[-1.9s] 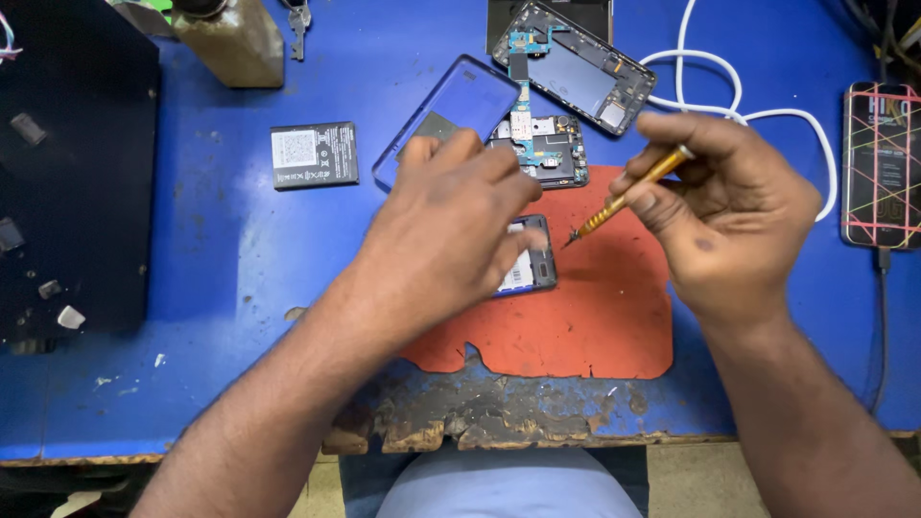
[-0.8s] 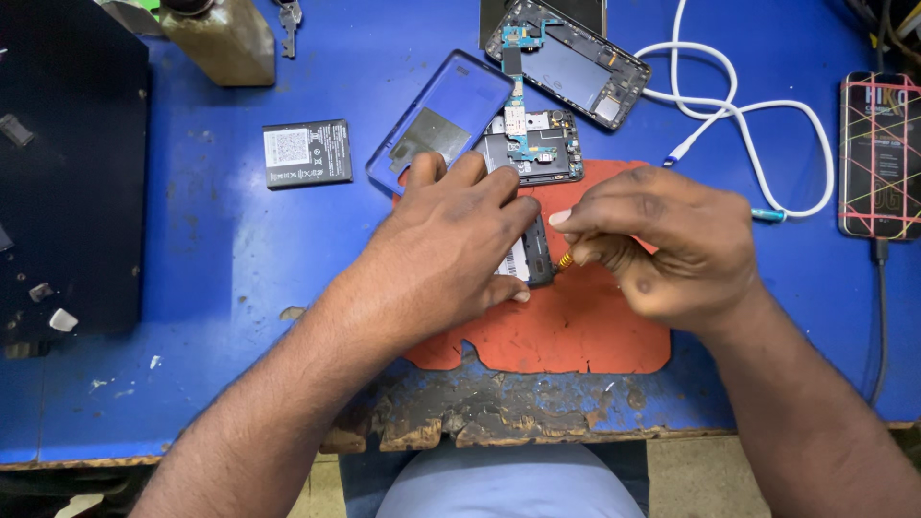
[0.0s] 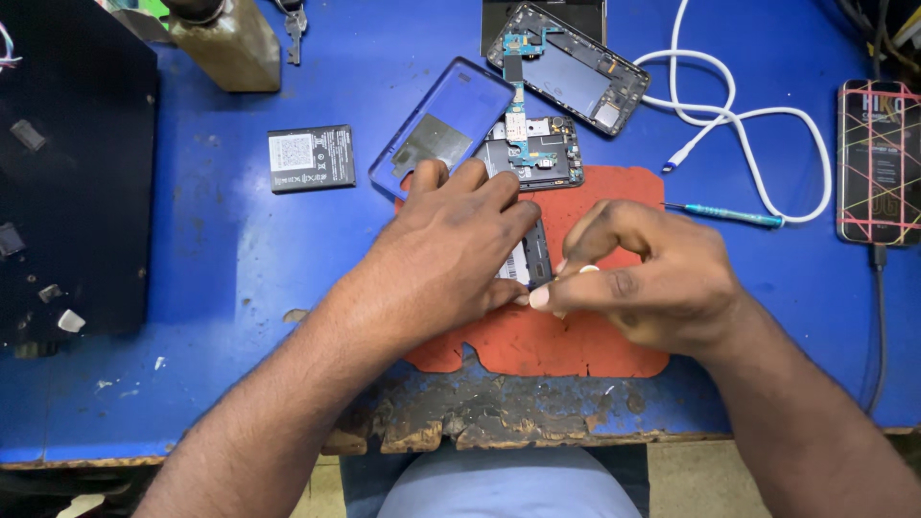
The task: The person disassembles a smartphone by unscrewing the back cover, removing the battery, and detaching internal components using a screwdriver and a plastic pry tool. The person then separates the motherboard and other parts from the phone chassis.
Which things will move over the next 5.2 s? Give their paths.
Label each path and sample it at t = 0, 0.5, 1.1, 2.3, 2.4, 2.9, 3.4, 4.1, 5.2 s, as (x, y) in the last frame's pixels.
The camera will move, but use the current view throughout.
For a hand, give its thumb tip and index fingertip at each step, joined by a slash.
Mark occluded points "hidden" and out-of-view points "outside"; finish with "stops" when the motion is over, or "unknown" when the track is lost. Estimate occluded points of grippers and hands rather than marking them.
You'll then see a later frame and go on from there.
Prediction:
gold precision screwdriver: hidden hidden hidden hidden hidden (563, 272) (565, 272) (667, 189) (640, 182)
left hand: (515, 297)/(523, 229) (517, 304)/(525, 228) (517, 304)/(524, 229) (518, 306)/(526, 229) (516, 301)/(526, 227) (516, 304)/(528, 227) (518, 304)/(527, 225) (546, 281)/(541, 269) (544, 199)/(543, 179)
right hand: (556, 299)/(547, 293) (606, 265)/(564, 248) (616, 282)/(554, 259) (624, 279)/(558, 261) (595, 288)/(563, 276) (606, 283)/(556, 260) (616, 264)/(562, 244) (671, 182)/(720, 133) (653, 156)/(682, 108)

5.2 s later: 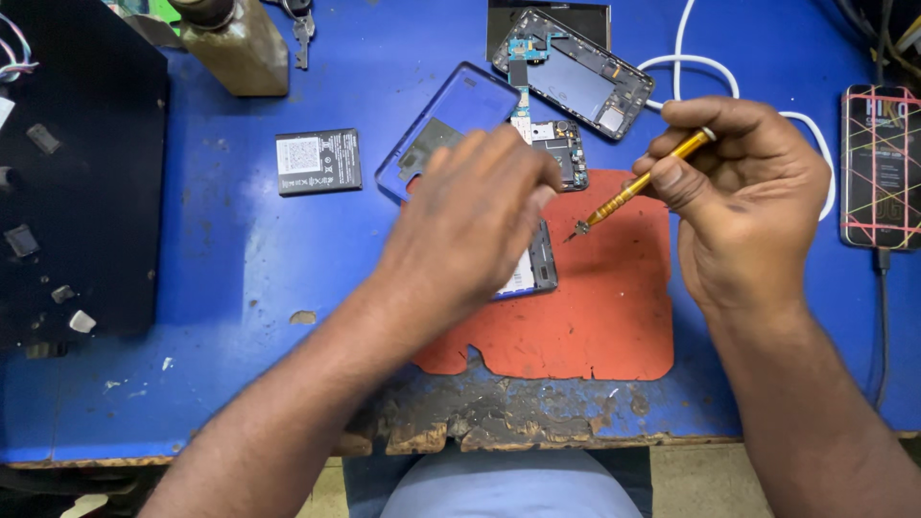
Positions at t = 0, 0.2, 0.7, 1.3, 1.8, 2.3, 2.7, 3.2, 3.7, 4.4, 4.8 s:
gold precision screwdriver: (640, 183) (654, 172) (579, 157) (509, 94) (400, 60) (415, 51) stops
blue smartphone with white label: (482, 265) (482, 265) (482, 265) (482, 265) (482, 265) (473, 262) (487, 267) (528, 242) (500, 238) stops
blue phone back cover: (448, 129) (448, 129) (448, 129) (418, 112) (369, 63) (380, 71) stops
narrow black speaker cover: (543, 258) (543, 258) (543, 258) (543, 258) (543, 258) (551, 266) (559, 273) (597, 273) (561, 233) hidden hidden
black square motherboard cover: hidden hidden (409, 278) (409, 278) (409, 278) (404, 276) (418, 267) (468, 230) hidden hidden hidden
left hand: (548, 200)/(547, 181) (506, 175)/(501, 168) (330, 21)/(326, 27) (413, 168)/(392, 73) (376, 129)/(335, 7) (387, 96)/(411, 40) (402, 101)/(425, 54) (487, 174)/(480, 95) (477, 236)/(476, 216) (482, 246)/(484, 237) (482, 245)/(485, 234)
right hand: (653, 159)/(680, 113) (668, 142)/(702, 111) (596, 160)/(606, 144) (531, 99)/(538, 80) (440, 74)/(421, 38) (504, 305)/(482, 218) (505, 313)/(494, 220) (575, 226)/(590, 184) (567, 245)/(595, 215) (551, 242)/(588, 217) (550, 238)/(577, 215)

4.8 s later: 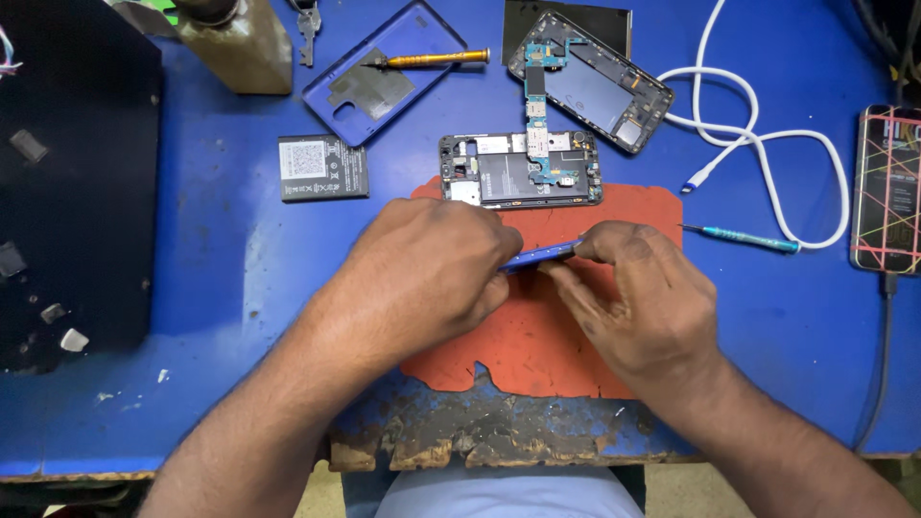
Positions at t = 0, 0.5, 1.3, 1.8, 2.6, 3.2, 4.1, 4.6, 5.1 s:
blue smartphone with white label: (504, 263) (507, 262) (504, 264) (505, 266) (507, 263) (506, 263) (503, 247) (484, 243) (483, 243)
left hand: (490, 272)/(492, 259) (490, 271)/(492, 261) (492, 288)/(492, 265) (491, 288)/(490, 265) (491, 282)/(490, 263) (495, 286)/(489, 265) (505, 263)/(524, 251) (523, 257)/(540, 226) (524, 252)/(542, 231)
right hand: (561, 263)/(593, 245) (559, 263)/(576, 248) (558, 278)/(578, 258) (564, 284)/(586, 265) (565, 278)/(602, 253) (568, 284)/(604, 257) (555, 261)/(592, 234) (555, 268)/(582, 222) (557, 270)/(579, 225)

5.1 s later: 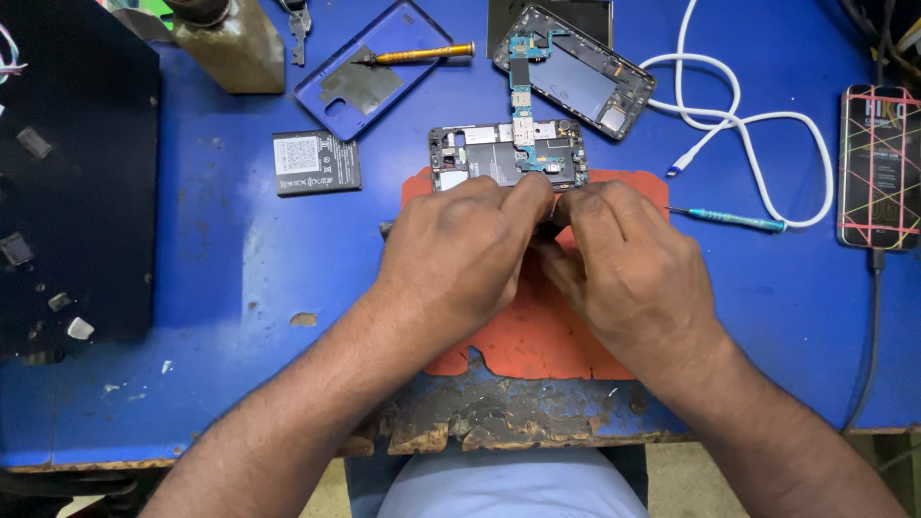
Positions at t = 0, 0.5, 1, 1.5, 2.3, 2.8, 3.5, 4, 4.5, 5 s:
blue smartphone with white label: (475, 226) (474, 230) (474, 229) (472, 229) (475, 236) (477, 234) (500, 212) (506, 216) (524, 248) (525, 257)
narrow black speaker cover: hidden hidden hidden hidden hidden hidden (540, 192) (546, 197) (564, 200) (567, 194)
black square motherboard cover: (391, 229) (386, 236) (386, 238) (386, 237) (394, 243) (392, 241) hidden hidden hidden (487, 327)
left hand: (514, 232)/(530, 210) (519, 233)/(533, 215) (518, 234)/(529, 226) (513, 232)/(530, 220) (521, 248)/(529, 225) (524, 246)/(528, 221) (468, 185)/(477, 168) (484, 197)/(488, 178) (524, 209)/(511, 190) (531, 212)/(516, 177)
right hand: (548, 249)/(567, 202) (541, 241)/(577, 202) (554, 245)/(584, 217) (555, 243)/(576, 213) (548, 251)/(572, 219) (544, 249)/(574, 220) (545, 259)/(579, 179) (536, 244)/(585, 172) (548, 209)/(577, 161) (580, 189)/(583, 163)

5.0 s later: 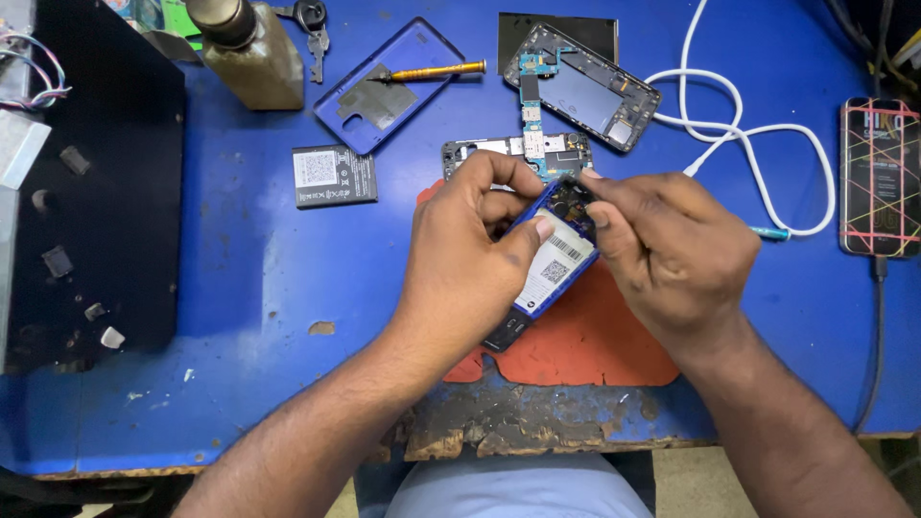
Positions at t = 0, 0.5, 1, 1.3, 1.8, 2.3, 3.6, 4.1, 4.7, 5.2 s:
blue smartphone with white label: (541, 263) (538, 263) (515, 264) (508, 259) (513, 269) (511, 264) (506, 282) (565, 225) (572, 208) (571, 199)
narrow black speaker cover: (580, 204) (606, 174) (610, 173) (599, 172) (603, 171) (603, 176) (428, 119) stops
black square motherboard cover: (505, 331) (492, 325) (461, 324) hidden hidden hidden hidden (509, 210) (530, 157) (557, 173)
left hand: (546, 222)/(531, 189) (535, 224)/(527, 190) (525, 226)/(520, 190) (543, 237)/(518, 195) (522, 230)/(527, 186) (551, 231)/(542, 194) (526, 228)/(530, 231) (474, 123)/(516, 101) (546, 173)/(549, 119) (597, 240)/(556, 101)
right hand: (592, 199)/(595, 175) (621, 168)/(601, 168) (630, 166)/(611, 146) (638, 166)/(607, 147) (630, 180)/(613, 145) (630, 182)/(612, 149) (561, 179)/(549, 150) (617, 210)/(608, 180) (623, 198)/(631, 148) (613, 201)/(653, 125)

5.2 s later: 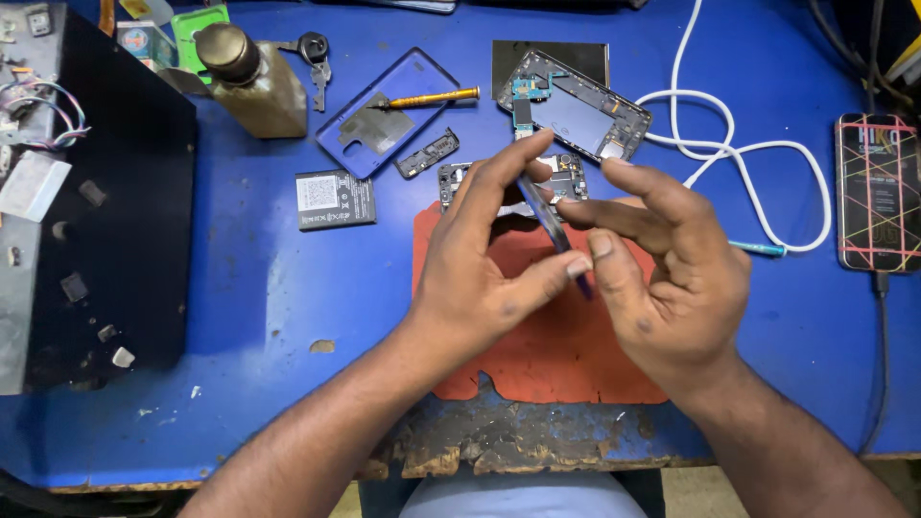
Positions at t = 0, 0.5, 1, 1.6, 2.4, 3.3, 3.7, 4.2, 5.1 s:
blue smartphone with white label: (553, 230) (548, 231) (554, 237) (557, 229) (510, 198) (538, 209) (430, 217) (459, 248) (503, 260)
black square motherboard cover: (540, 206) (560, 229) (571, 241) (591, 233) (619, 252) (612, 212) (569, 162) (530, 158) (463, 150)
left hand: (580, 268)/(536, 140) (572, 277)/(537, 155) (560, 259)/(543, 168) (570, 269)/(544, 168) (588, 264)/(590, 245) (566, 276)/(526, 160) (330, 129)/(435, 63) (399, 139)/(509, 104) (461, 169)/(556, 143)
right hand: (594, 231)/(626, 161) (596, 255)/(637, 175) (594, 261)/(639, 180) (604, 264)/(666, 233) (618, 254)/(658, 191) (652, 190)/(631, 176) (617, 172)/(611, 144) (565, 194)/(556, 170) (644, 213)/(662, 231)

